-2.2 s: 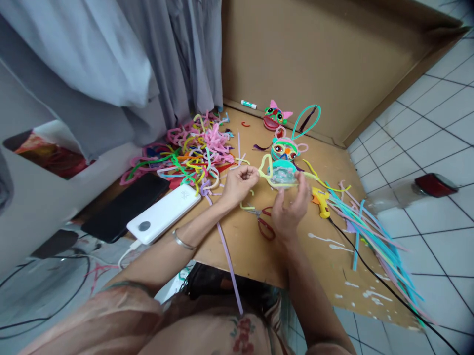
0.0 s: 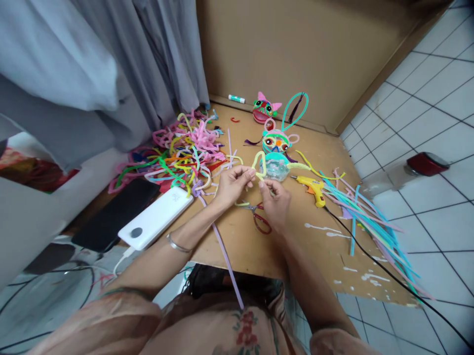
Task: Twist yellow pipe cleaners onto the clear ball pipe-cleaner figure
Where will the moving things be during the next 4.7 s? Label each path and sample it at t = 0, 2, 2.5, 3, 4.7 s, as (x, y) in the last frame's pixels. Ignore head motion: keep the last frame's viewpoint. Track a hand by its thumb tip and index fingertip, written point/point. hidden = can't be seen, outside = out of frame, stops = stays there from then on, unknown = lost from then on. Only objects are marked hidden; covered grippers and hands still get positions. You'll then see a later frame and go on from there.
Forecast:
yellow pipe cleaner bent into a loop: (259, 166) (265, 172) (266, 172) (267, 172) (261, 170)
left hand: (257, 171)/(254, 179) (261, 178)/(258, 181) (262, 180)/(260, 184) (264, 178)/(261, 180) (260, 176)/(254, 184)

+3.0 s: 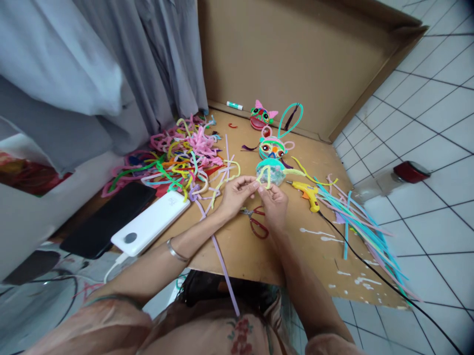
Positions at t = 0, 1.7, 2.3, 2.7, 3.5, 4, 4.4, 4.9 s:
yellow pipe cleaner bent into a loop: (264, 177) (259, 176) (257, 176) (255, 176) (258, 183) (254, 172) (253, 170) (260, 182)
left hand: (262, 184)/(258, 185) (257, 181)/(251, 188) (255, 178)/(251, 184) (254, 176)/(250, 182) (259, 182)/(257, 180) (251, 174)/(250, 171) (250, 173)/(249, 171) (260, 183)/(257, 180)
right hand: (260, 187)/(259, 191) (259, 189)/(252, 198) (267, 167)/(260, 175) (258, 163)/(257, 172) (258, 164)/(260, 170) (258, 169)/(257, 180) (254, 174)/(254, 181) (261, 167)/(262, 182)

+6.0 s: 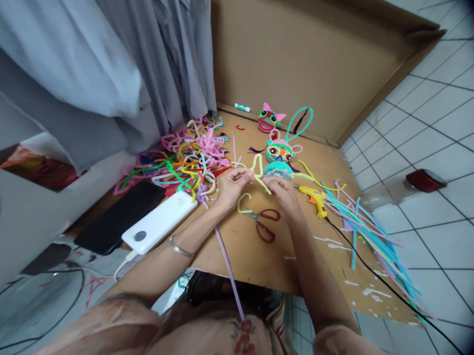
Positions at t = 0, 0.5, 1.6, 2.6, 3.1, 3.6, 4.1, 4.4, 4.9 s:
left hand: (256, 173)/(252, 176) (256, 172)/(254, 177) (253, 176)/(249, 183) (262, 182)/(261, 185) (261, 179)/(257, 182) (260, 177)/(255, 185) (263, 179)/(260, 183) (256, 172)/(251, 183) (261, 176)/(254, 185)

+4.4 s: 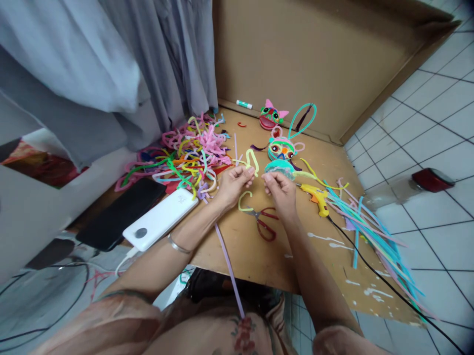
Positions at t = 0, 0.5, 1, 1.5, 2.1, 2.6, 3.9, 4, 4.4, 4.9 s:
yellow pipe cleaner bent into a loop: (252, 163) (255, 165) (257, 166) (260, 170) (249, 162) (225, 148) (219, 144) (230, 147) (257, 167) (242, 153)
long yellow pipe cleaner: (237, 163) (237, 163) (237, 163) (237, 163) (237, 163) (237, 163) (233, 181) (241, 173) (292, 175) (271, 192)
short hooked yellow pipe cleaner: (240, 201) (240, 201) (240, 201) (240, 201) (240, 201) (238, 201) (230, 217) stops
left hand: (257, 170)/(252, 181) (262, 174)/(255, 183) (263, 176)/(255, 186) (264, 179)/(262, 189) (254, 169)/(250, 178) (233, 152)/(231, 165) (229, 147)/(227, 162) (238, 152)/(233, 164) (262, 176)/(260, 179) (247, 160)/(243, 167)
right hand: (266, 175)/(262, 182) (260, 180)/(259, 183) (260, 179)/(261, 184) (263, 179)/(265, 182) (257, 181)/(254, 179) (242, 210)/(243, 211) (240, 181)/(234, 176) (251, 177)/(246, 168) (284, 181)/(280, 172) (261, 191)/(262, 195)

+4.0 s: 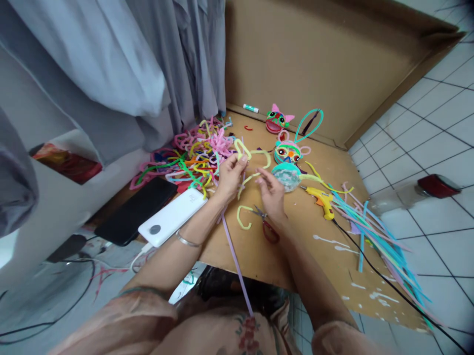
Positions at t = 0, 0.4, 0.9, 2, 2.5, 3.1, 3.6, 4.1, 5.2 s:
yellow pipe cleaner bent into a loop: (241, 150) (267, 169) (252, 156) (211, 143) (198, 142) (245, 154) (253, 158) (263, 166) (270, 175)
long yellow pipe cleaner: (256, 175) (309, 178) (288, 193) (257, 172) (248, 170) (288, 181) (293, 217) (260, 235) (265, 233)
left hand: (249, 155)/(243, 166) (272, 178)/(269, 181) (258, 163)/(253, 169) (223, 141)/(219, 154) (209, 139)/(208, 149) (248, 157)/(245, 163) (260, 164)/(255, 171) (268, 175)/(265, 178) (276, 184)/(271, 187)
right hand: (260, 178)/(255, 170) (293, 183)/(289, 175) (270, 193)/(270, 196) (275, 189)/(271, 193) (280, 187)/(277, 192) (349, 185)/(334, 200) (399, 180)/(370, 193) (270, 186)/(273, 188) (273, 187)/(272, 188)

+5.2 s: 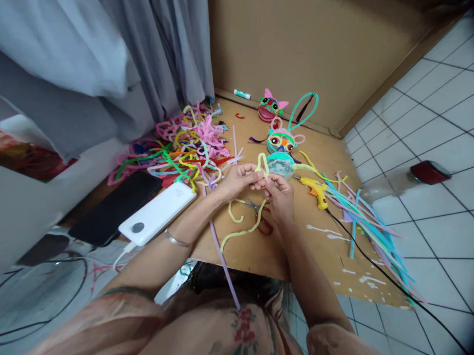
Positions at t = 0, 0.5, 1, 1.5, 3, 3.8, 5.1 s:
long yellow pipe cleaner: (250, 231) (253, 231) (263, 234) (266, 233) (257, 233) (265, 232) (271, 231)
left hand: (268, 175)/(263, 178) (269, 176)/(264, 181) (265, 175)/(261, 181) (269, 175)/(262, 183) (270, 178)/(261, 180) (271, 181)/(263, 183) (272, 184)/(264, 187)
right hand: (265, 178)/(265, 179) (265, 180)/(262, 184) (264, 180)/(260, 180) (265, 180)/(262, 184) (270, 178)/(267, 183) (266, 181)/(265, 186) (270, 182)/(271, 187)

